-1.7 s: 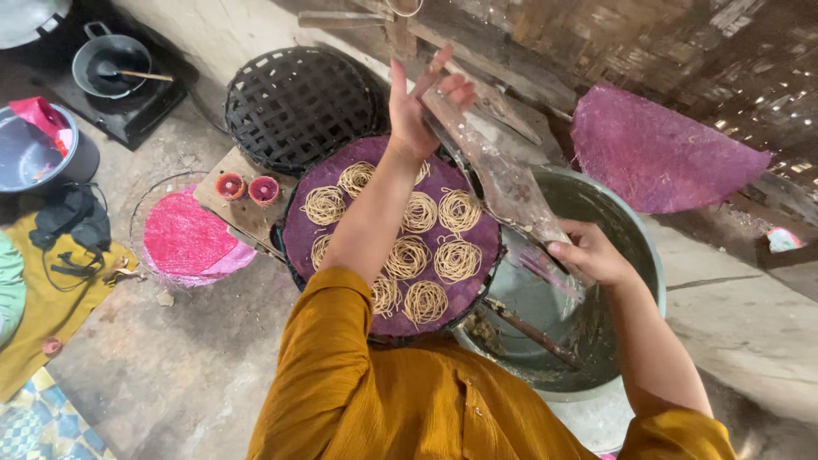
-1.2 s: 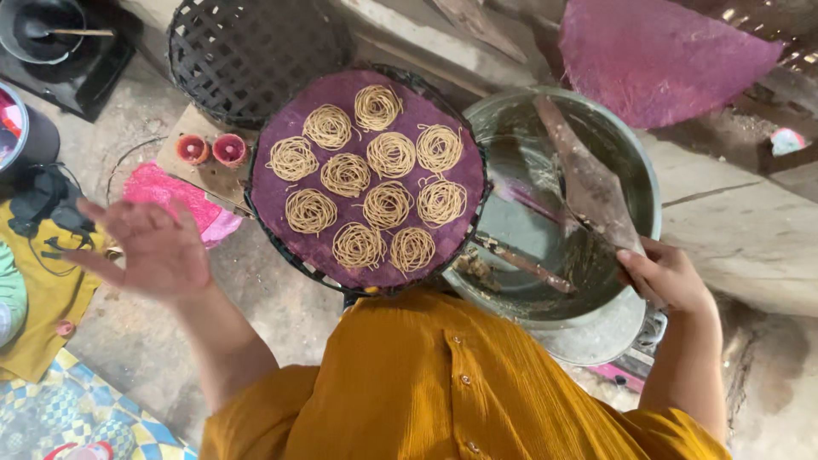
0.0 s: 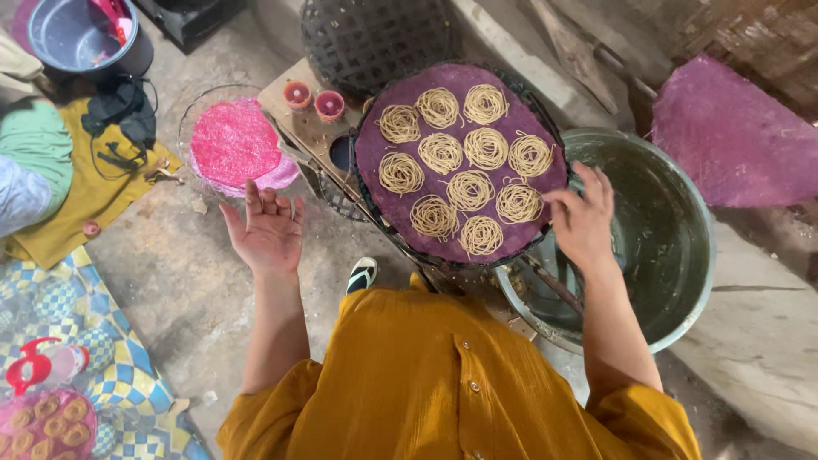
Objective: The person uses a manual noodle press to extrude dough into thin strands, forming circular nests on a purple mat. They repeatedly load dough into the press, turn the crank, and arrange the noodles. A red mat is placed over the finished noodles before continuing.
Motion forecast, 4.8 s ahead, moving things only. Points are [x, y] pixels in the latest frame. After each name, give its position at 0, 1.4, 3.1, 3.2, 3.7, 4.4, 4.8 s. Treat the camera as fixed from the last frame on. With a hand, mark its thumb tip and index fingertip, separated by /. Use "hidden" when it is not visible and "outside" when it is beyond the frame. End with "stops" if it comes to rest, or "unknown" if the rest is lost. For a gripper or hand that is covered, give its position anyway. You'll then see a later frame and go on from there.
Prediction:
round red mat: [234, 143] [234, 143] [204, 56] [202, 10] outside [465, 155] [465, 165]
left hand: [216, 201]/[247, 177] [120, 190]/[140, 165] [204, 61]/[201, 41] [208, 29]/[211, 4] [455, 73]/[491, 54] [465, 275]/[501, 263] [358, 178]/[362, 153]
right hand: [552, 198]/[544, 191] [567, 245]/[573, 233] unknown

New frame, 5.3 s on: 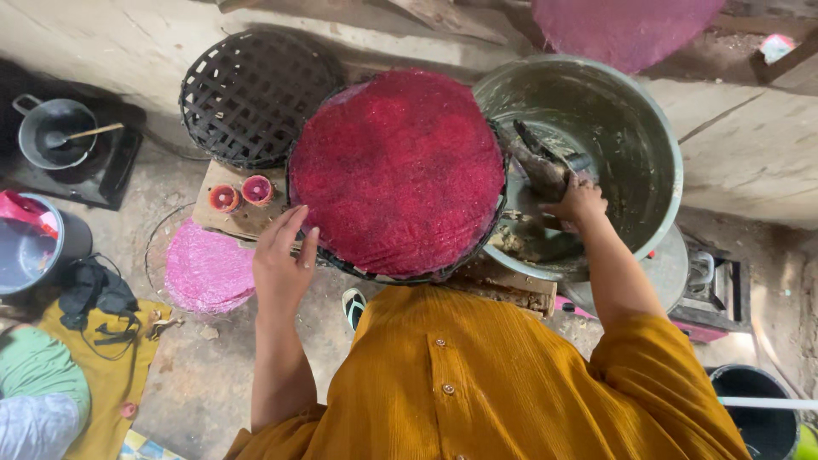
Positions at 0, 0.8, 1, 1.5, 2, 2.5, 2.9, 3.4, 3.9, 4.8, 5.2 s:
wooden noodle press plunger half: [542, 169] [637, 137] [668, 139] [662, 139] [642, 134] [534, 164] [476, 187] [498, 188] [495, 190] [494, 186] [414, 193]
wooden noodle press half with metal barrel: [527, 164] [624, 158] [651, 155] [642, 158] [615, 159] [506, 182] [468, 200] [483, 191] [475, 189] [478, 190] [414, 197]
left hand: [315, 229]/[305, 207] [348, 249]/[349, 234] [356, 252]/[363, 235] [382, 260]/[384, 249] [375, 271]/[372, 267] [334, 191]/[365, 149] [327, 55]/[398, 17] [352, 69]/[408, 30] [340, 67]/[396, 26] [362, 59]/[423, 26] [273, 84]/[320, 43]
right hand: [533, 208]/[573, 163] [641, 202]/[646, 196] [665, 208]/[666, 206] [665, 213]/[660, 204] [648, 231]/[636, 210] [592, 243]/[555, 232] [573, 215]/[543, 252] [577, 208]/[568, 234] [574, 219]/[573, 232] [591, 229]/[565, 230] [503, 203]/[501, 231]

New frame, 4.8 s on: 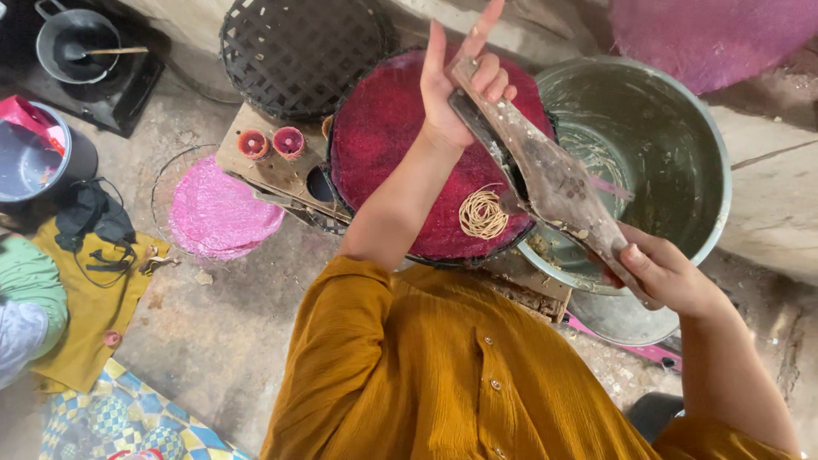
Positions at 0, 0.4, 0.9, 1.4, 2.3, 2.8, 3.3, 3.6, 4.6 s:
wooden noodle press plunger half: [555, 183] [480, 168] [467, 154] [468, 163] [524, 169] [668, 185] [626, 170] [461, 131] [665, 107]
wooden noodle press half with metal barrel: [518, 185] [451, 181] [438, 171] [434, 174] [494, 189] [633, 205] [586, 196] [429, 149] [607, 157]
left hand: [429, 25]/[500, 2] [331, 34]/outside [298, 36]/outside [285, 39]/outside [356, 74]/[436, 66] [464, 121]/[491, 105] [568, 199]/[587, 150] [480, 165]/[478, 125] [581, 148]/[579, 134]
right hand: [625, 246]/[594, 242] [539, 204]/[528, 231] [543, 199]/[533, 204] [538, 207]/[535, 195] [586, 228]/[560, 228] [637, 267]/[633, 264] [607, 267]/[586, 261] [539, 188]/[529, 180] [687, 104]/[710, 42]

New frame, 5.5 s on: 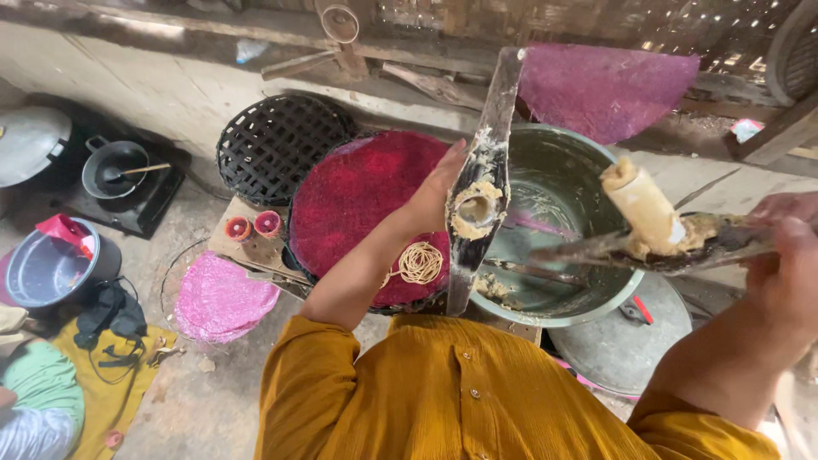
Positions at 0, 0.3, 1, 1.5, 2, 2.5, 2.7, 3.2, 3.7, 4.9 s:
wooden noodle press plunger half: [671, 236] [666, 222] [453, 267] [457, 268] [459, 269] [460, 271] [460, 272] [457, 272] [453, 271] [410, 280]
wooden noodle press half with metal barrel: [477, 208] [483, 213] [348, 220] [351, 220] [349, 220] [351, 220] [351, 221] [352, 220] [334, 218] [281, 249]
wooden-handled dough spatula: [530, 271] [530, 271] [530, 271] [530, 271] [530, 271] [530, 271] [530, 271] [530, 271] [530, 271] [510, 292]
left hand: [485, 213]/[491, 167] [495, 222]/[504, 170] [385, 244]/[387, 224] [386, 245]/[388, 223] [386, 243]/[388, 223] [387, 244]/[390, 225] [388, 243]/[389, 223] [386, 245]/[388, 225] [367, 241]/[375, 219] [312, 284]/[325, 252]
right hand: [781, 227]/[772, 236] [739, 262]/[764, 258] [483, 306]/[495, 290] [482, 298]/[491, 277] [482, 305]/[492, 274] [483, 318]/[491, 273] [483, 323]/[490, 274] [477, 338]/[482, 284] [512, 303]/[502, 241] [510, 296]/[501, 293]

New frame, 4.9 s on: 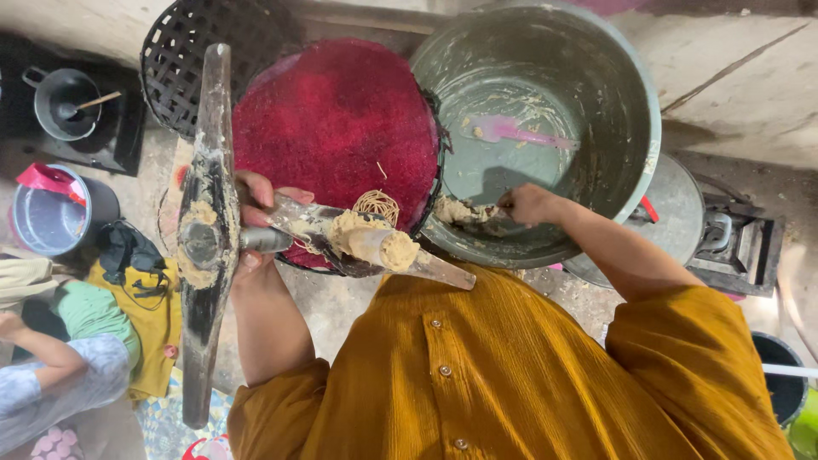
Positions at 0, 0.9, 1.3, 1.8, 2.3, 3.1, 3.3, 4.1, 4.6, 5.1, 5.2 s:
wooden noodle press plunger half: [364, 240] [365, 245] [374, 240] [375, 240] [384, 230] [501, 210] [502, 204] [523, 130] [529, 127] [547, 130] [560, 136]
wooden noodle press half with metal barrel: [204, 234] [214, 246] [231, 236] [236, 234] [261, 222] [469, 175] [466, 162] [483, 78] [490, 73] [505, 99] [519, 109]
wooden-handled dough spatula: [498, 212] [514, 220] [580, 190] [532, 214] [559, 207] [563, 158] [613, 154] [603, 158] [599, 153] [616, 163] [644, 156]
left hand: [252, 264]/[260, 226] [271, 262]/[269, 228] [287, 254]/[282, 221] [297, 250]/[291, 215] [321, 233]/[318, 200] [465, 187]/[476, 149] [464, 170]/[476, 141] [497, 95]/[500, 58] [495, 85]/[495, 57] [504, 114]/[504, 74] [515, 128]/[516, 88]
right hand: [502, 211]/[493, 207] [527, 217]/[515, 213] [564, 195]/[563, 191] [519, 212]/[516, 211] [581, 211]/[576, 208] [609, 157]/[609, 126] [529, 181]/[522, 133] [602, 149]/[628, 128] [597, 151]/[621, 141] [638, 173]/[656, 144] [662, 164]/[690, 141]

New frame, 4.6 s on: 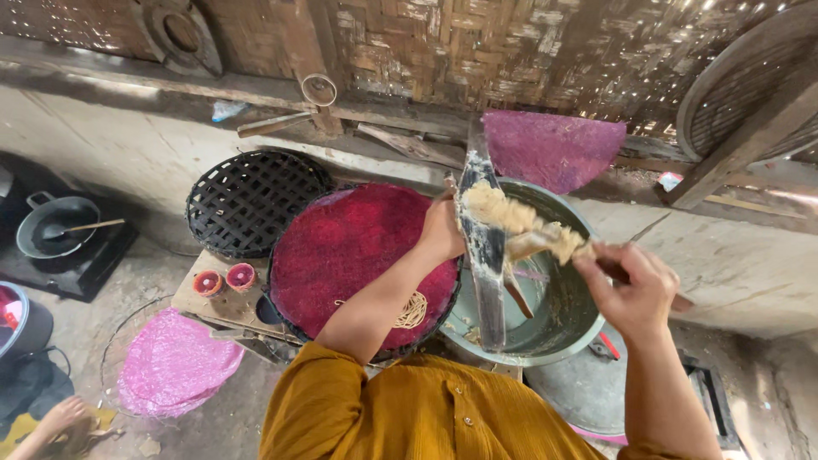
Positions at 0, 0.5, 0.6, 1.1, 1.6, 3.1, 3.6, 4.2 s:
wooden noodle press plunger half: [514, 256] [529, 257] [540, 260] hidden hidden [496, 265] [474, 251] [453, 195]
wooden noodle press half with metal barrel: [482, 217] [496, 233] [507, 240] [505, 239] [502, 222] [426, 190] [385, 170] [346, 170]
wooden-handled dough spatula: [582, 253] [596, 259] [613, 254] [597, 243] [555, 242] [606, 243] [561, 276] [556, 321]
left hand: [486, 225]/[485, 208] [496, 244]/[494, 217] [505, 254]/[504, 226] [507, 251]/[506, 228] [501, 229]/[501, 207] [459, 219]/[468, 195] [412, 193]/[426, 171] [388, 181]/[378, 158]
right hand: [575, 260]/[590, 253] [608, 272]/[614, 255] [623, 264]/[634, 253] [553, 256]/[548, 240] [559, 252]/[571, 239] [606, 255]/[616, 244] [558, 280]/[570, 268] [542, 312]/[547, 305]

